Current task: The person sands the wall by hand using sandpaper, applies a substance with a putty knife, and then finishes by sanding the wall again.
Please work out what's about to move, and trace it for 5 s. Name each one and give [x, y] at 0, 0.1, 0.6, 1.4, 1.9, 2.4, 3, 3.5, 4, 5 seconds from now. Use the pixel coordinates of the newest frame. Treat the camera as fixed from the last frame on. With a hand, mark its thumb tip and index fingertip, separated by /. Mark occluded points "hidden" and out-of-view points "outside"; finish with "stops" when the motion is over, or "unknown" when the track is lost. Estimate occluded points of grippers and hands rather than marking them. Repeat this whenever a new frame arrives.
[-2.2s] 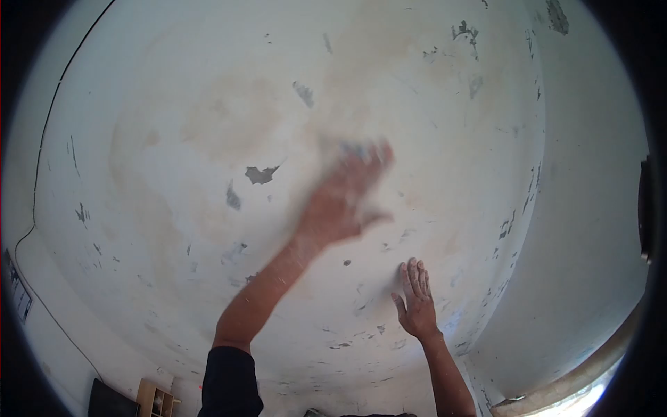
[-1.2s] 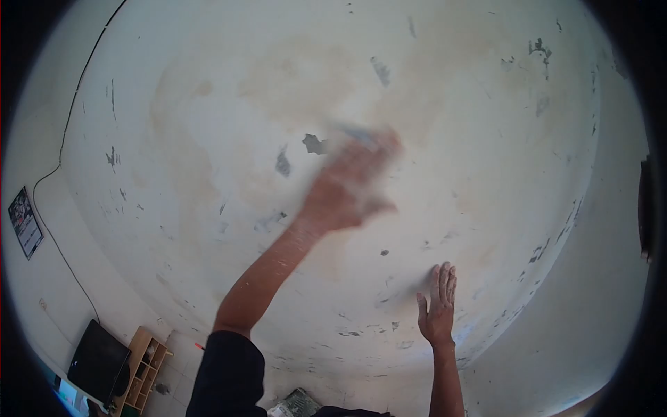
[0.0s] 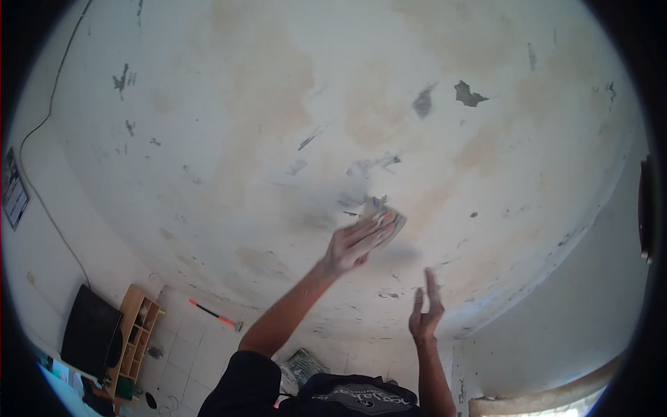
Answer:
folded gray sandpaper sheet: [384, 220] [380, 263] [393, 315] [443, 340] [437, 339] [361, 335] [315, 350] [371, 364] [388, 361] [354, 315]
left hand: [377, 237]/[389, 223] [382, 269]/[389, 259] [356, 216]/[344, 177] [415, 270]/[435, 244] [368, 330]/[389, 313] [329, 335]/[327, 326] [301, 341]/[308, 343] [363, 271]/[363, 239] [341, 289]/[334, 261] [279, 357]/[280, 342]
right hand: [422, 291]/[430, 272] [399, 296]/[410, 274] [389, 329]/[391, 330] [434, 352]/[434, 352] [432, 350]/[432, 351] [366, 346]/[370, 344] [312, 362]/[321, 357] [367, 375]/[373, 375] [387, 369]/[391, 372] [357, 321]/[361, 325]

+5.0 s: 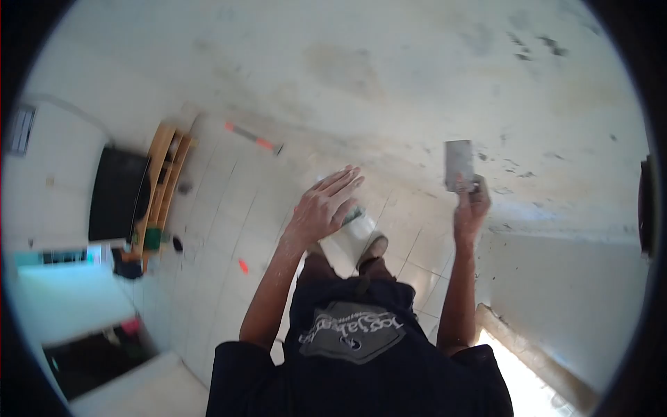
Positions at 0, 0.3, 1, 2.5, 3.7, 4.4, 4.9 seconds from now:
folded gray sandpaper sheet: [459, 166] [455, 177] [452, 217] [475, 68] [441, 64] [423, 66] [395, 116]
left hand: [353, 200]/[359, 178] [339, 121]/[364, 95] outside unknown
right hand: [460, 175]/[461, 181] [454, 190]/[459, 185] [446, 231]/[447, 225] [441, 63]/[470, 58] [424, 79]/[446, 65] [409, 83]/[433, 65] [378, 131]/[391, 115]

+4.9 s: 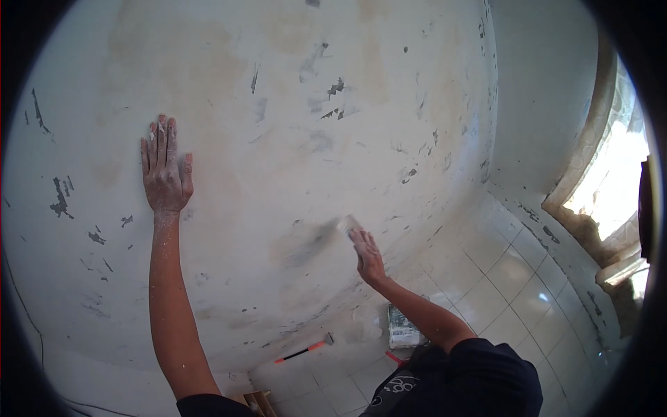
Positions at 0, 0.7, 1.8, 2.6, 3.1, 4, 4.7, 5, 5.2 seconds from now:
folded gray sandpaper sheet: [350, 228] [462, 252] [365, 119] [247, 94] [243, 103] [218, 200] [218, 206] [221, 150] [240, 94]
left hand: [186, 149]/[170, 118] [367, 167]/[367, 134] [170, 151]/[153, 119] [170, 152]/[155, 122] [167, 153]/[152, 122] stops
right hand: [356, 247]/[349, 231] [463, 264]/[462, 251] [373, 145]/[369, 124] [256, 130]/[241, 98] [243, 144]/[230, 114] [251, 202]/[223, 189] [249, 210]/[218, 200] [243, 177]/[215, 162] [255, 131]/[232, 105]

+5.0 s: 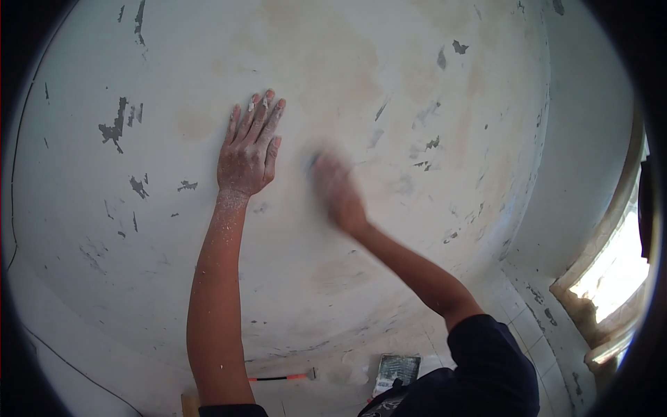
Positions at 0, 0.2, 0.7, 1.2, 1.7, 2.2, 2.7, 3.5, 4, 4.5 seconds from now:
folded gray sandpaper sheet: [322, 160] [359, 116] [373, 97] [367, 287] [454, 300] [483, 326] [489, 326] [473, 329] [460, 330] [410, 342]
left hand: [274, 134]/[280, 100] [274, 135]/[280, 100] [275, 135]/[280, 100] [276, 136]/[281, 100] [337, 167]/[333, 126] [388, 207]/[390, 171] [367, 158]/[366, 117] [379, 187]/[379, 150] [457, 335]/[446, 313] [385, 341]/[389, 338]
right hand: [330, 193]/[317, 168] [358, 155]/[349, 122] [349, 161]/[341, 131] [371, 303]/[363, 291] [462, 304]/[458, 311] [490, 329]/[487, 340] [496, 329]/[494, 341] unknown

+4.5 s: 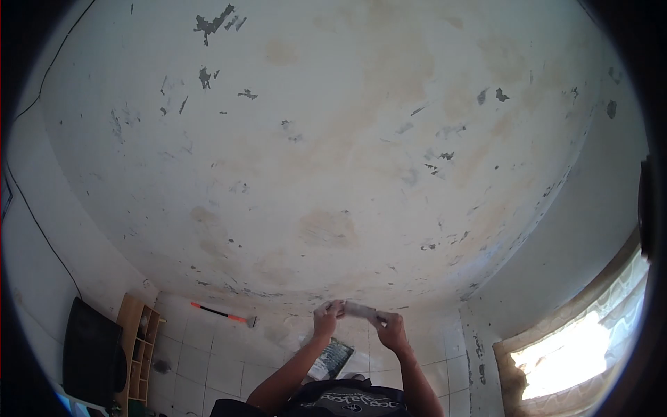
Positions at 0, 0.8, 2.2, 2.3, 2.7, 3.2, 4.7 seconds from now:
folded gray sandpaper sheet: [360, 311] [347, 298] [387, 310] [389, 315] [393, 321] [385, 321] [280, 145]
left hand: [338, 301]/[343, 301] [320, 281]/[347, 285] [304, 174]/[295, 143] [300, 153]/[292, 122] unknown
right hand: [372, 316]/[375, 314] [355, 319]/[349, 308] [384, 320]/[383, 324] [388, 324]/[387, 329] [391, 328]/[390, 335] [382, 328]/[383, 334] [286, 163]/[277, 142]

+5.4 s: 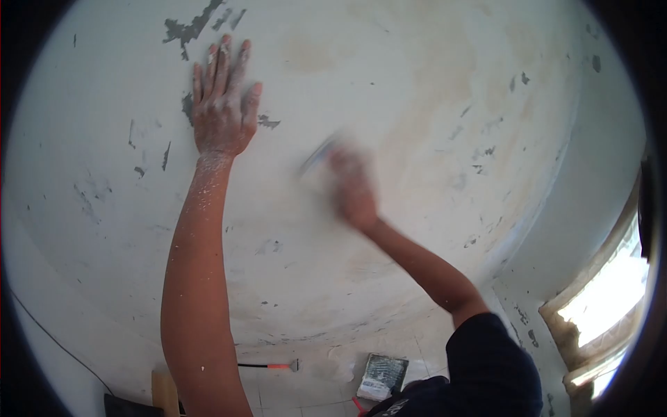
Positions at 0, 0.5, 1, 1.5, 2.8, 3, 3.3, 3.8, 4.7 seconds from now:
folded gray sandpaper sheet: [326, 160] [333, 205] [431, 89] [345, 149] [438, 69] [329, 190] [329, 159] [307, 198] [384, 130]
right hand: [339, 186]/[330, 158] [358, 216]/[331, 204] [423, 122]/[429, 89] [368, 172]/[346, 146] [418, 112]/[414, 78] [353, 204]/[328, 186] [345, 181]/[335, 154] [336, 197]/[309, 179] [396, 159]/[390, 127]

